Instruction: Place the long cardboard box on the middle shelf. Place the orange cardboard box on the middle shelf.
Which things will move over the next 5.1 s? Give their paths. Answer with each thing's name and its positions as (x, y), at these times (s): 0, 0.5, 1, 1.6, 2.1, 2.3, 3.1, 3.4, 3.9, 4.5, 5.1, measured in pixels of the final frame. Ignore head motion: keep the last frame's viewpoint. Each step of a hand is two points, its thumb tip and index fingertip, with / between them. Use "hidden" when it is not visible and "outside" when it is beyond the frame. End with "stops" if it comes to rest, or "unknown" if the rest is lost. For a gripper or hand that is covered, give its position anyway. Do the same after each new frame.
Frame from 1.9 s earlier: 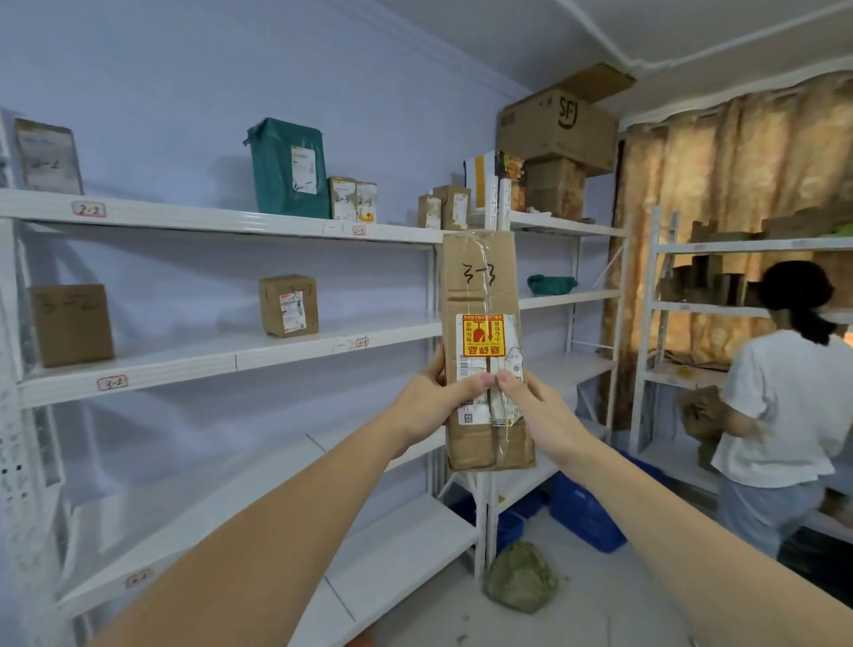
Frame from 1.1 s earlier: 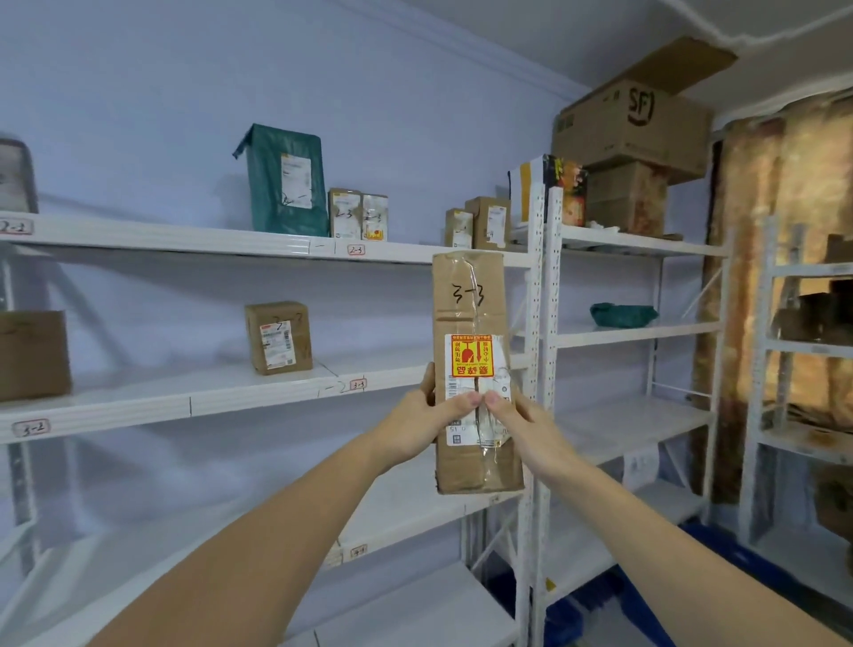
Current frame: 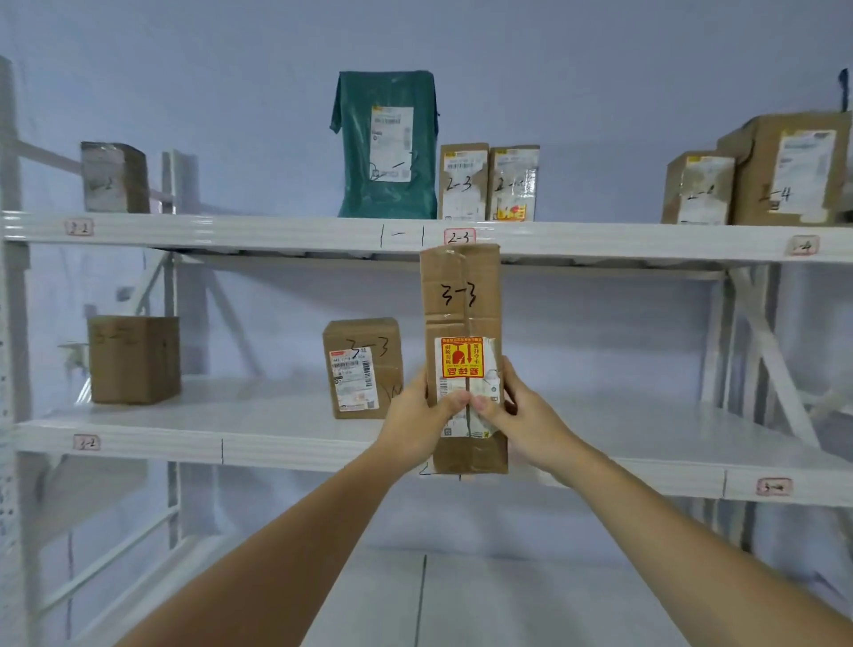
long cardboard box marked 3-3 with yellow fragile sticker: (465, 359) (453, 361) (443, 355) (443, 352) (450, 349) stops
left hand: (466, 388)/(461, 367) (444, 376)/(432, 356) (435, 368)/(431, 357) (434, 372)/(423, 367) (421, 443)/(400, 405) (362, 530)/(328, 464) unknown
right hand: (467, 394)/(473, 357) (452, 393)/(456, 363) (443, 378)/(450, 355) (442, 377)/(465, 353) (450, 425)/(446, 385) (390, 521)/(382, 451) unknown

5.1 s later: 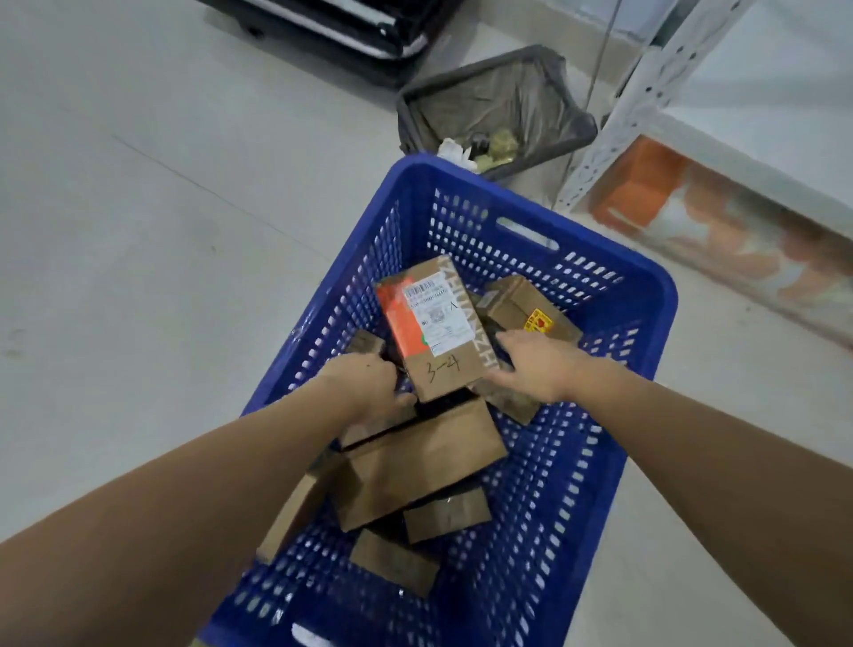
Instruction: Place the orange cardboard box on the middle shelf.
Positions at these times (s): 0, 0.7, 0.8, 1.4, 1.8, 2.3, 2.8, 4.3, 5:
orange and brown cardboard box marked 3-4: (436, 328) (481, 330) (507, 274) hidden hidden hidden hidden hidden hidden
left hand: (416, 393)/(385, 391) (419, 333)/(421, 361) (436, 249)/(439, 306) unknown
right hand: (480, 369)/(497, 339) (521, 310)/(540, 329) (568, 268)/(574, 285) unknown

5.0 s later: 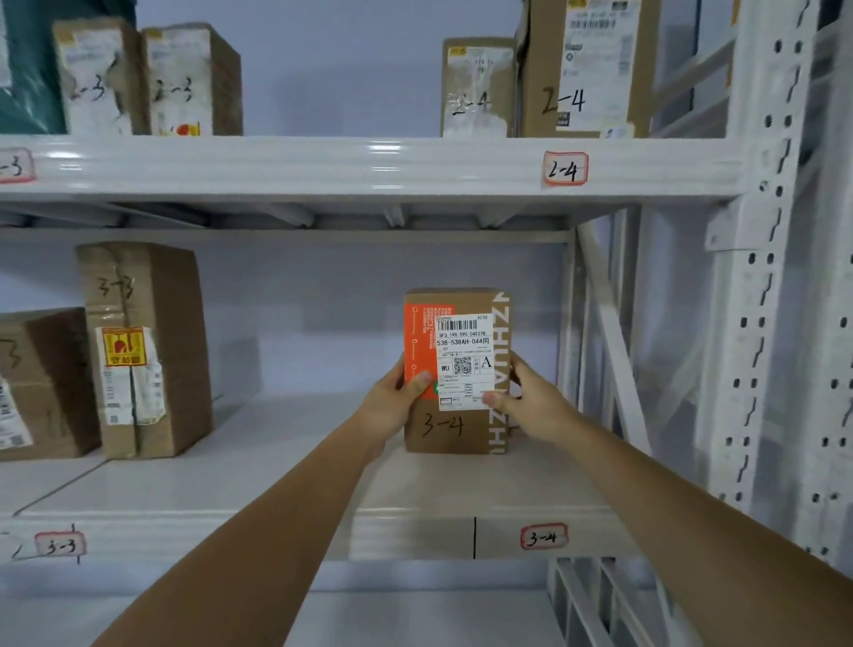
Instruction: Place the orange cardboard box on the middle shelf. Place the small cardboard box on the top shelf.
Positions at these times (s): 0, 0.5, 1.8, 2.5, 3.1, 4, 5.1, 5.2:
left hand: (433, 372)/(428, 355) (398, 421)/(361, 386) unknown
right hand: (484, 394)/(491, 352) (455, 348)/(461, 321) unknown

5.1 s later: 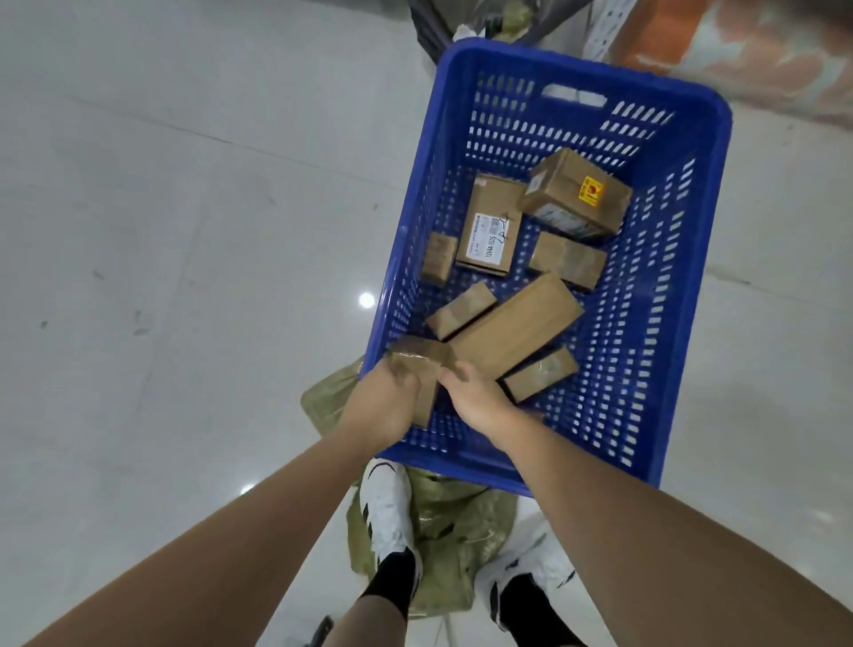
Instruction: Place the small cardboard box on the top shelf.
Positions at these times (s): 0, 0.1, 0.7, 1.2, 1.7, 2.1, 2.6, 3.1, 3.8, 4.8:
small cardboard box marked 2-2: (418, 376) (415, 370) (457, 386) (526, 322) hidden hidden hidden hidden hidden hidden
left hand: (403, 376)/(410, 386) (412, 374)/(411, 371) (449, 370)/(454, 357) (507, 310)/(447, 321) unknown
right hand: (435, 366)/(450, 363) (429, 364)/(447, 355) (465, 349)/(491, 364) (613, 295)/(585, 308) unknown

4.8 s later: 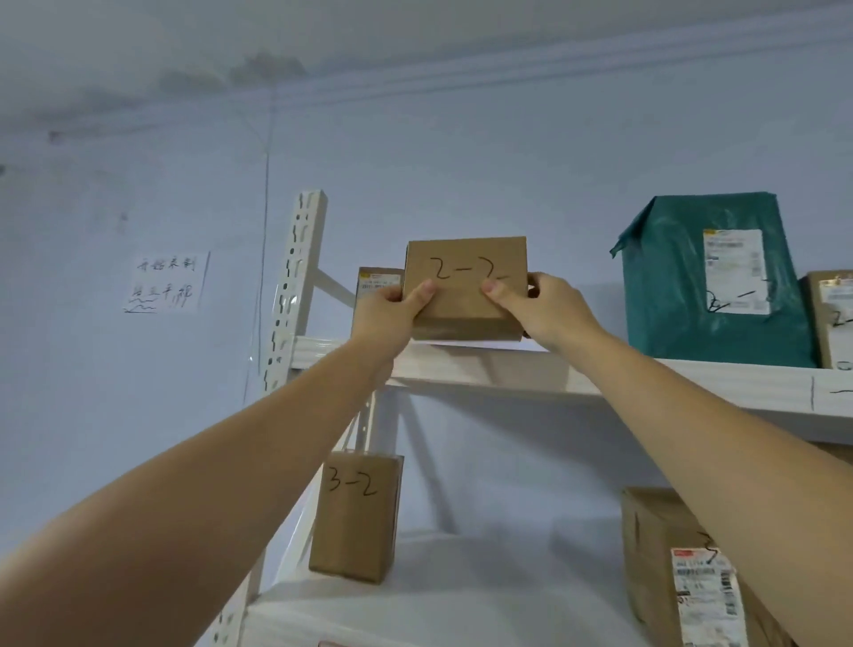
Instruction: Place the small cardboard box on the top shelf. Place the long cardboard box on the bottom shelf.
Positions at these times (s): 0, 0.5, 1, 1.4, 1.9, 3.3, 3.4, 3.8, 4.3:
small cardboard box marked 2-2: (465, 287) (445, 311) (447, 311) (442, 314) (433, 312) hidden hidden hidden hidden
left hand: (434, 283)/(432, 295) (419, 312)/(399, 312) (414, 318)/(404, 321) (405, 319)/(406, 320) (404, 313)/(411, 311) unknown
right hand: (483, 278)/(500, 281) (454, 323)/(473, 320) (458, 326)/(477, 321) (453, 326)/(474, 327) (457, 312)/(486, 298) unknown

